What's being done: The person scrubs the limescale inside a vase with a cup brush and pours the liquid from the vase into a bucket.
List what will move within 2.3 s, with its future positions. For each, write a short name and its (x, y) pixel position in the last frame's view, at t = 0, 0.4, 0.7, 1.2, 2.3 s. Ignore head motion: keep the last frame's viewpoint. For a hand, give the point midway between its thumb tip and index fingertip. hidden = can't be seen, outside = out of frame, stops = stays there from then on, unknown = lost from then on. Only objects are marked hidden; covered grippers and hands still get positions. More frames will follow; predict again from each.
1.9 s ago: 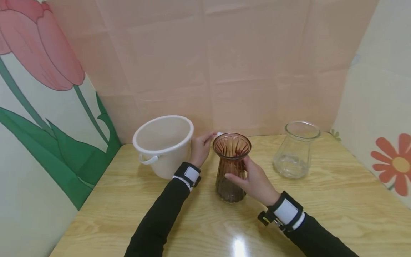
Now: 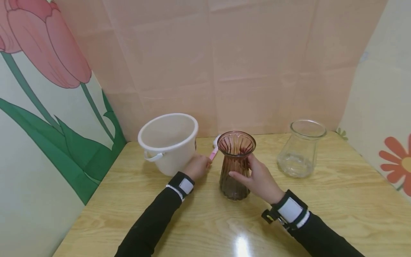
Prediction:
left hand: (219, 167) (221, 167) (222, 168) (200, 147) (152, 132)

